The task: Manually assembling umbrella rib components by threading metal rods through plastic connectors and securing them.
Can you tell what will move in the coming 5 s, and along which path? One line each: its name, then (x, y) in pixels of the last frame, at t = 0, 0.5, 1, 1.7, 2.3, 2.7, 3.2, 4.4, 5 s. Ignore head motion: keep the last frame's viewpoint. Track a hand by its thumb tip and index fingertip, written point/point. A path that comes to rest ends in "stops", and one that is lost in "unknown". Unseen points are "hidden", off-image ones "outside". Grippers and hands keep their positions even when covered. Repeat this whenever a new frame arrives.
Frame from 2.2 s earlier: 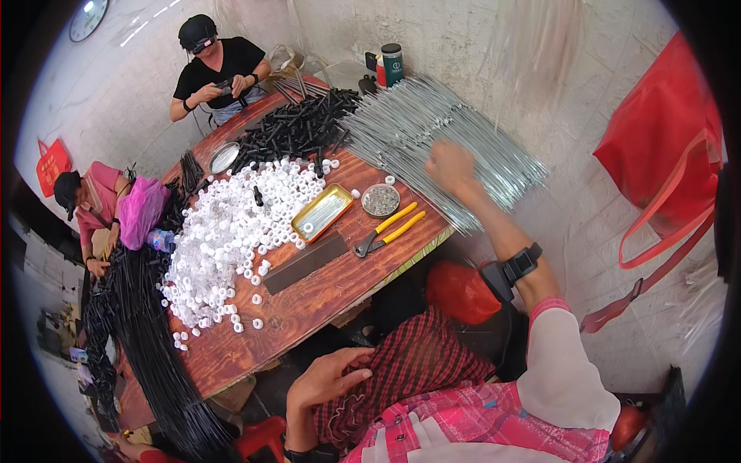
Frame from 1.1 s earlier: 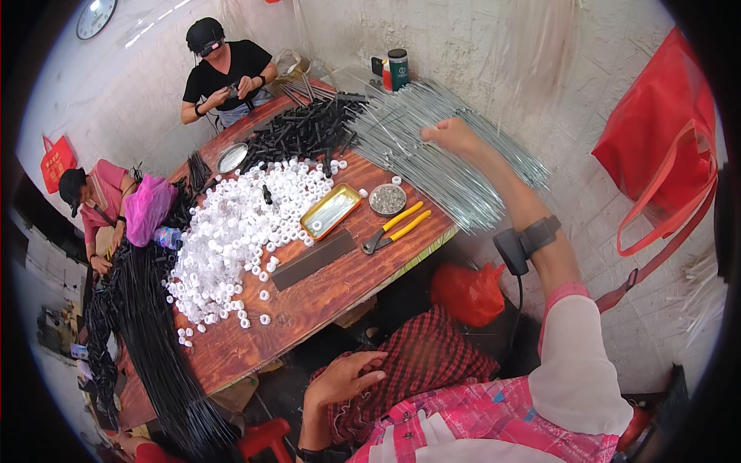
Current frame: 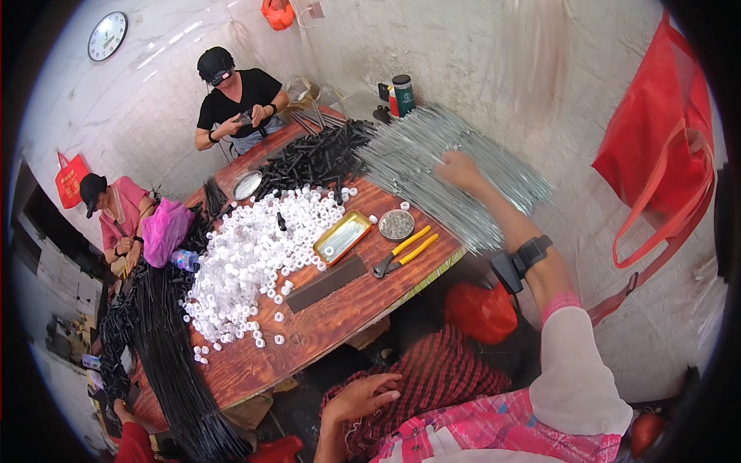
bundle of silver umbrella ribs: (446, 150) (384, 123) (232, 253) (217, 348) (238, 325) (239, 336) (240, 332) (256, 330) (255, 330)
yellow rectangular tin tray: (342, 237) (342, 237) (342, 237) (342, 237) (346, 208) (358, 194) (344, 225) (348, 210) (348, 210)
left hand: (397, 395)/(399, 377) (385, 373)/(390, 354) (318, 364)/(320, 349) (233, 370)/(244, 353) (256, 364)/(274, 347) (260, 368)/(277, 350) (266, 367)/(279, 348) (276, 363)/(291, 354) (279, 363)/(291, 355)
right hand: (437, 169)/(444, 169) (388, 144)/(377, 157) (286, 288)/(283, 297) (333, 268)/(329, 264) (361, 218)/(360, 216) (371, 196)/(371, 196) (364, 214)/(361, 215) (436, 181)/(439, 179) (435, 186)/(440, 183)

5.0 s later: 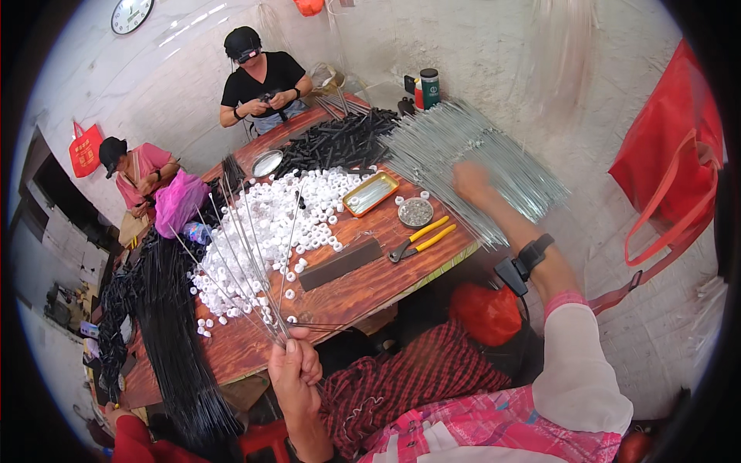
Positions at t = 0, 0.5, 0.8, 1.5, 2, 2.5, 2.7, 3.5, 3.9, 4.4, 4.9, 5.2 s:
bundle of silver umbrella ribs: (269, 303) (266, 311) (259, 269) (224, 285) (258, 276) (257, 270) (224, 291) (251, 277) (289, 275) (295, 288) (293, 282) (279, 297)
bundle of silver umbrella ribs: hidden (467, 145) (426, 141) (314, 229) (279, 265) (287, 254) (326, 190) (291, 239) (304, 263) (314, 284) (311, 274) (340, 201)
left hand: (289, 339)/(302, 332) (279, 340)/(295, 331) (267, 303)/(283, 293) (243, 300)/(259, 285) (264, 284)/(272, 265) (266, 282)/(278, 264) (230, 295)/(248, 284) (271, 277)/(292, 278) (299, 282)/(318, 285) (293, 294)/(319, 290) (291, 291)/(305, 286) (278, 291)/(290, 280)
right hand: (454, 181)/(459, 179) (449, 158)/(454, 155) (427, 139)/(420, 154) (326, 265)/(333, 280) (285, 299)/(289, 295) (290, 289)/(297, 286) (321, 223)/(329, 233) (309, 269)/(320, 264) (322, 296)/(334, 294) (317, 300)/(335, 296) (318, 295)/(332, 294) (328, 230)/(338, 243)

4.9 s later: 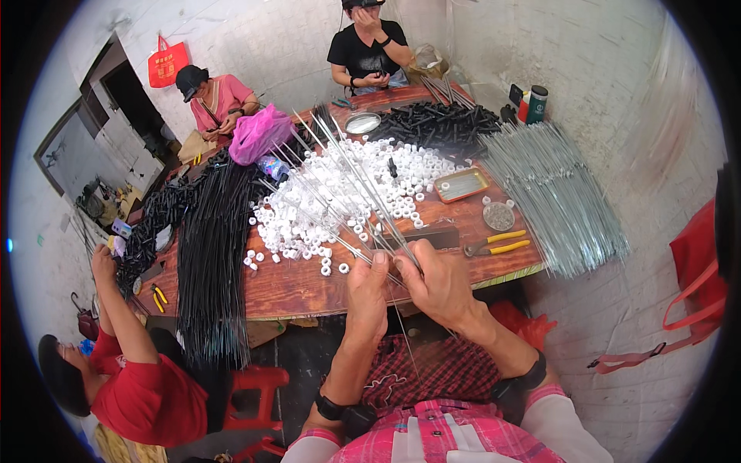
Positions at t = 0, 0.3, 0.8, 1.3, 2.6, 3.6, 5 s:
bundle of silver umbrella ribs: (380, 241) (356, 251) (374, 249) (395, 263) (419, 328) (412, 339) (423, 329)
bundle of silver umbrella ribs: (401, 238) (465, 179) (425, 233) (422, 262) hidden hidden hidden
left hand: (375, 248)/(388, 248) (358, 245)/(372, 238) (375, 241)/(391, 244) (389, 265)/(403, 270) (422, 328)/(435, 325) (422, 351)/(437, 345) (430, 340)/(442, 336)
right hand: (401, 261)/(413, 264) (448, 202)/(448, 218) (422, 251)/(435, 257) (417, 286)/(431, 286) (433, 338)/(415, 346) (435, 364)/(416, 371) (494, 346)/(487, 351)

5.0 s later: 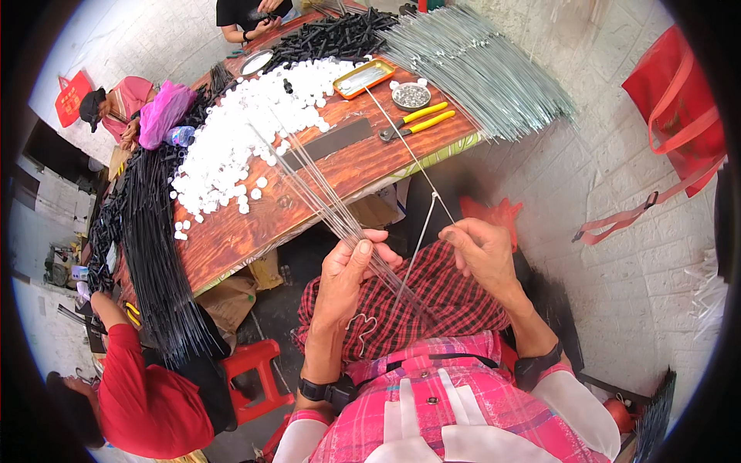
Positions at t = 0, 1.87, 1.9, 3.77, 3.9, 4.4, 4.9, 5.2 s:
bundle of silver umbrella ribs: (353, 231) (357, 213) (356, 214) (357, 216) (353, 212) (348, 213) (334, 211) (345, 207)
left hand: (365, 242)/(381, 235) (356, 212)/(358, 211) (353, 209)/(356, 209) (351, 216)/(354, 217) (355, 218)/(357, 221) (352, 216)/(367, 214) (345, 213)/(353, 209) (354, 212)/(362, 207)
right hand: (447, 231)/(443, 240) (370, 224)/(370, 232) (369, 221)/(368, 230) (378, 221)/(376, 232) (370, 232)/(367, 239) (357, 233)/(352, 248) (351, 265)/(339, 267) (362, 268)/(351, 267)

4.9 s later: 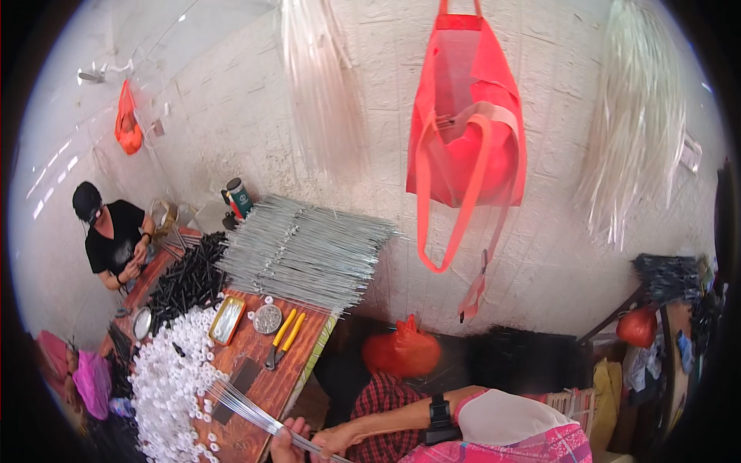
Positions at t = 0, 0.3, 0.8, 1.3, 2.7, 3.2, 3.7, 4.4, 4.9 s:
large red tote bag: (467, 122) (467, 122) (467, 122) (467, 122) (461, 128) (466, 140) (488, 124) (489, 120) (483, 118)
left hand: (283, 427)/(289, 418) (290, 423)/(293, 413) (297, 424)/(302, 414) (308, 425)/(311, 414) (310, 416)/(321, 405) (312, 415)/(324, 404) (319, 424)/(332, 413) (303, 449)/(309, 441) (311, 450)/(315, 441)
right hand: (317, 457)/(311, 462) (326, 454)/(319, 457) (340, 452)/(340, 457) (397, 374)/(382, 370) (148, 228)/(152, 224) (158, 300)/(160, 295) (205, 300)/(206, 296) (281, 248)/(281, 244) (249, 248)/(249, 244)

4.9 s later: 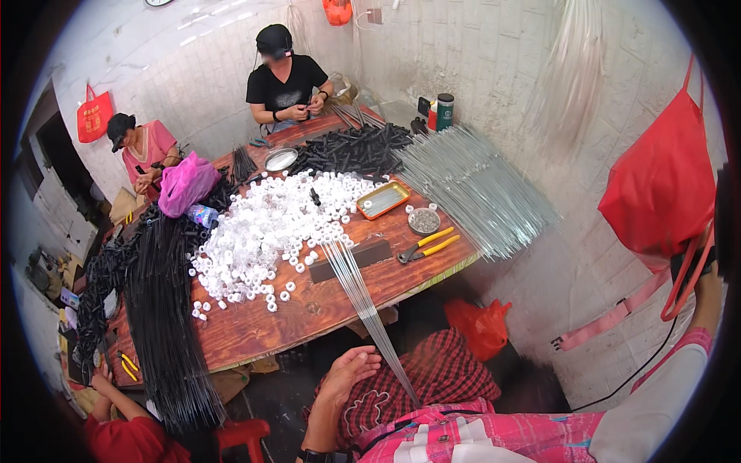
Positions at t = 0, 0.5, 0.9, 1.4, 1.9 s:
large red tote bag: (660, 185) (666, 192) (657, 180) (614, 159) (638, 168)
left hand: (364, 354)/(372, 349) (372, 356)/(379, 353) (360, 353)/(366, 349) (333, 321)/(338, 312) (464, 308)/(465, 282)
right hand: (441, 157)/(441, 153) (424, 148)/(424, 144) (568, 140)/(567, 136) (606, 130)/(606, 126) (622, 145)/(616, 143)

